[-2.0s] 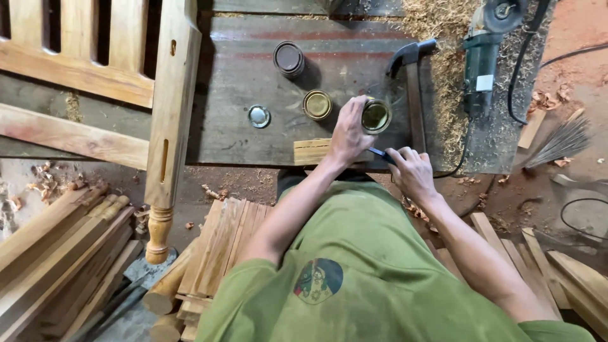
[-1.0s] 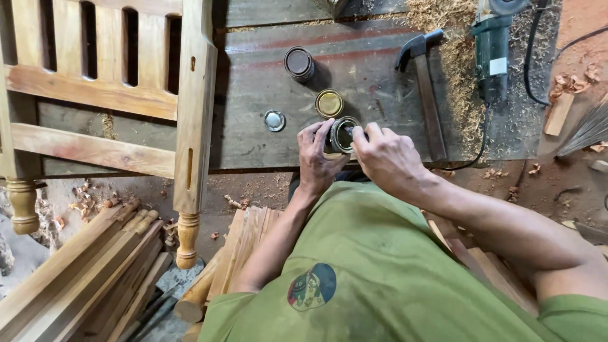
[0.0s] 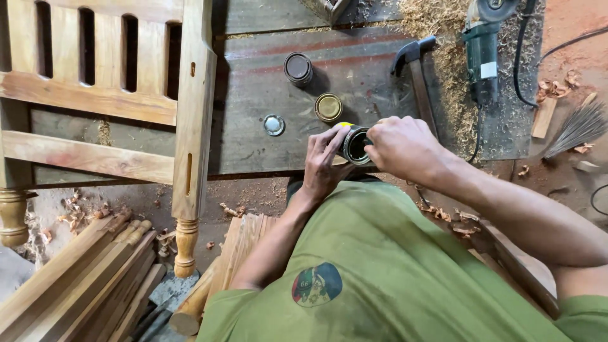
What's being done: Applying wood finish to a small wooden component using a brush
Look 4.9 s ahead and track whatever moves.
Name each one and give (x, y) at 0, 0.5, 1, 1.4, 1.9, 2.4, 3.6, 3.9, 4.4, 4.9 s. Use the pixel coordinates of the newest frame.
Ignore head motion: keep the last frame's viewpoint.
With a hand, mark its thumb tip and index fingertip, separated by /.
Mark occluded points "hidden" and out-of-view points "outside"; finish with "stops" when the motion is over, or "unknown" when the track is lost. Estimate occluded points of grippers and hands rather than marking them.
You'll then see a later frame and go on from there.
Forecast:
yellow-labelled tin of white paste: (354, 143) (341, 140) (318, 143) (319, 144) (378, 117) (373, 106) (387, 101) (382, 102) (375, 97) (379, 77)
silver tin lid: (274, 124) (274, 124) (274, 124) (274, 124) (274, 124) (274, 124) (385, 101) (382, 100) (375, 95) (379, 74)
blue-handled chisel: (367, 142) (390, 141) (405, 153) (396, 148) (394, 146) (393, 149) (391, 143) stops
left hand: (362, 157)/(349, 126) (346, 151)/(329, 124) (331, 154)/(306, 131) (333, 155)/(307, 131) (379, 134)/(370, 100) (353, 137)/(351, 130) (386, 120)/(379, 107) (379, 120)/(375, 101) (373, 116)/(366, 115) (373, 91)/(370, 94)
right hand: (370, 147)/(381, 147) (396, 130)/(393, 141) (416, 149)/(411, 149) (400, 145)/(398, 141) (401, 153)/(397, 143) (400, 160)/(401, 145) (393, 118)/(399, 96) (384, 105)/(388, 95) (398, 60)/(390, 91) (405, 109)/(404, 105)

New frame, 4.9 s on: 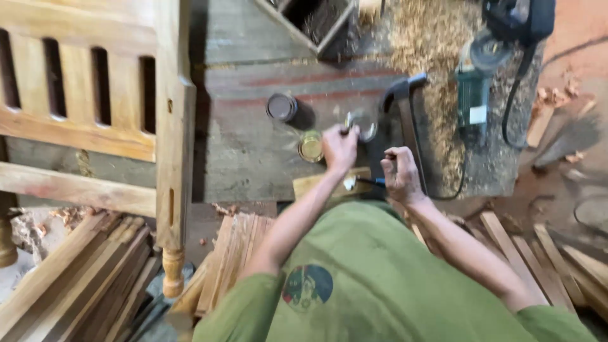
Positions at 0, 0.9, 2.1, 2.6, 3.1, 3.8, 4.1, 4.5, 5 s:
blue-handled chisel: (374, 181) (370, 211) (373, 223) (385, 225) (397, 203) (404, 216) (393, 192) (399, 206) (408, 221)
small flat wooden board: (333, 184) (338, 205) (320, 210) (342, 223) (344, 208) (341, 214) (344, 214) (332, 203) (336, 208)
left hand: (357, 132)/(354, 134) (334, 241)/(313, 218) (321, 254)/(308, 231) (340, 267)/(324, 235) (337, 249)/(323, 225) (343, 258)/(318, 224) (346, 257)/(323, 224) (334, 245)/(315, 215) (332, 256)/(313, 215)
right hand: (387, 160)/(387, 153) (367, 218)/(370, 206) (370, 229)/(372, 220) (392, 220)/(383, 215) (382, 211)/(395, 200) (413, 203)/(400, 206) (380, 197)/(390, 195) (391, 211)/(396, 202) (402, 204)/(394, 216)

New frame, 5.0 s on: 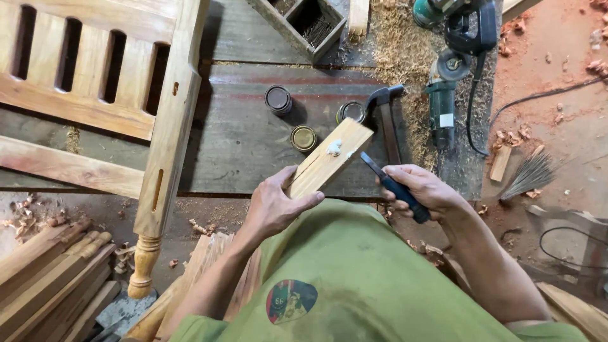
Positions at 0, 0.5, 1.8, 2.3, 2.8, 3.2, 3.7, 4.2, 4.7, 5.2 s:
blue-labelled tin of red paste: (278, 101) (278, 101) (279, 117) (279, 127) (279, 131) (279, 131) (281, 130) (277, 135) stops
dark brown tin lid: (277, 97) (277, 97) (274, 116) (276, 122) (254, 114) (244, 163) (237, 160) stops
blue-handled chisel: (391, 185) (383, 194) (313, 138) (301, 130) (309, 137) (318, 156) (311, 155) (286, 136) (279, 142) (284, 137)
small flat wooden board: (329, 158) (325, 180) (292, 167) stops
left hand: (323, 198)/(306, 172) (313, 197)/(310, 173) (277, 132)/(282, 111) (279, 140)/(288, 122) (261, 126)/(260, 112) (239, 150)/(231, 163) (291, 145)/(281, 115) (291, 153)/(274, 118) (284, 156)/(272, 119) (285, 152)/(276, 116)
right hand: (386, 168)/(379, 181) (374, 194)/(380, 188) (304, 146)/(314, 137) (292, 131)/(294, 128) (298, 141)/(303, 140) (311, 162)/(319, 153) (307, 166)/(314, 153) (285, 142)/(294, 144) (276, 149)/(289, 148) (288, 150)/(293, 144)

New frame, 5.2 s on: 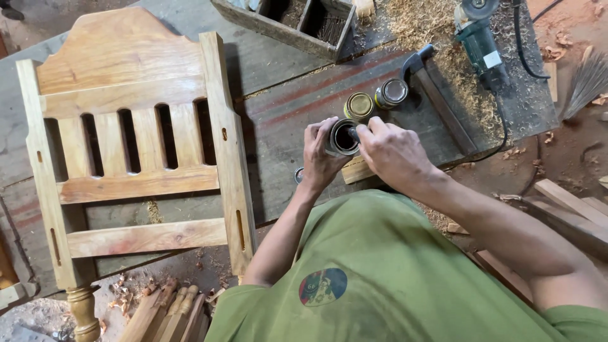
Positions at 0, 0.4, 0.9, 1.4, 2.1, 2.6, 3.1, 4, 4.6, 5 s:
blue-labelled tin of red paste: (344, 138) (345, 141) (338, 134) (340, 130) (344, 130) (339, 126) (327, 135) (346, 157) (340, 153) (350, 155)
blue-handled chisel: (355, 134) (358, 140) (360, 135) (359, 129) (360, 130) (366, 137) (424, 153) (424, 162) (441, 159) (398, 172)
left hand: (355, 149)/(337, 118) (355, 156)/(343, 123) (352, 146)/(331, 114) (351, 147)/(334, 112) (347, 142)/(344, 113) (343, 134)/(333, 115) (348, 143)/(318, 123) (352, 173)/(339, 145) (349, 164)/(335, 137) (362, 163)/(346, 137)
right hand: (363, 145)/(366, 137) (362, 150)/(369, 145) (363, 148)/(363, 133) (367, 141)/(366, 134) (363, 143)/(369, 136) (377, 137)/(369, 136) (436, 153)/(428, 150) (422, 173)/(431, 161) (436, 165)/(442, 155) (405, 184)/(406, 167)

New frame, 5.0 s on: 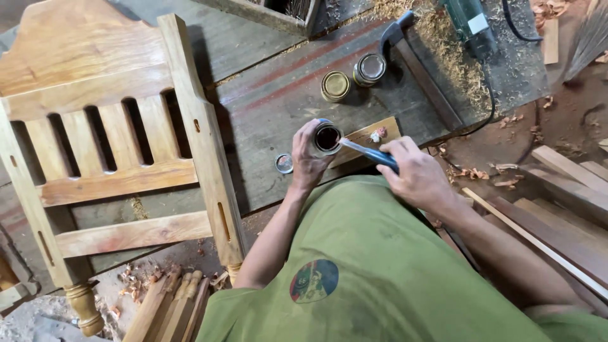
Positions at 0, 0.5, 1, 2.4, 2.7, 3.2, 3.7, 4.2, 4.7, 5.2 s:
blue-labelled tin of red paste: (326, 139) (326, 137) (314, 133) (325, 127) (311, 120) (317, 120) (318, 121) (318, 121) (322, 120) (329, 97)
dark brown tin lid: (284, 163) (284, 163) (284, 163) (284, 163) (284, 163) (284, 163) (282, 161) (316, 122) (323, 118) (330, 93)
blue-handled chisel: (373, 155) (341, 138) (352, 137) (345, 139) (350, 138) (405, 140) (412, 137) (413, 125) (412, 119) (408, 115)
left hand: (338, 147)/(319, 121) (336, 147)/(321, 124) (329, 140)/(305, 119) (333, 137)/(321, 118) (321, 120)/(300, 108) (332, 133)/(307, 108) (294, 165)/(273, 148) (328, 131)/(306, 123) (341, 119)/(303, 107) (335, 115)/(304, 105)
right hand: (381, 168)/(381, 149) (338, 140)/(347, 144) (356, 126)/(356, 141) (344, 130)/(346, 147) (357, 124)/(356, 138) (411, 147)/(410, 136) (413, 144)/(413, 131) (420, 133)/(415, 119) (422, 125)/(413, 112) (420, 120)/(409, 109)

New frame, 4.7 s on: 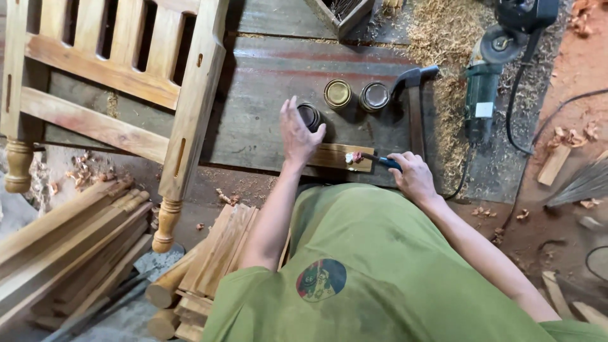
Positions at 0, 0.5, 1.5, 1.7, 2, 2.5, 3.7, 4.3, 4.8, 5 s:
blue-labelled tin of red paste: (307, 118) (321, 102) (356, 65) stops
dark brown tin lid: (305, 116) (321, 99) (357, 61) stops
blue-handled chisel: (385, 161) (383, 155) (374, 168) (372, 177) (370, 184) (362, 181) (362, 183) (378, 206) (356, 194) (363, 207)
small flat wooden board: (339, 157) (339, 157) (339, 157) (341, 158) (341, 162) (342, 153) (343, 156) (346, 134) (350, 154) (353, 133)
left hand: (324, 127)/(295, 98) (322, 121)/(299, 96) (349, 104)/(348, 84) (325, 182)/(327, 139) (321, 176)/(320, 152) (328, 172)/(315, 158) (324, 178)/(313, 157) (322, 166)/(313, 151) (322, 182)/(315, 164) (320, 169)/(313, 152)
right hand: (390, 171)/(388, 156) (390, 166)/(386, 151) (376, 178)/(379, 167) (368, 183)/(373, 173) (363, 183)/(365, 177) (356, 180)/(363, 169) (362, 183)/(358, 173) (368, 207)/(373, 197) (366, 181)/(356, 189) (368, 195)/(363, 201)

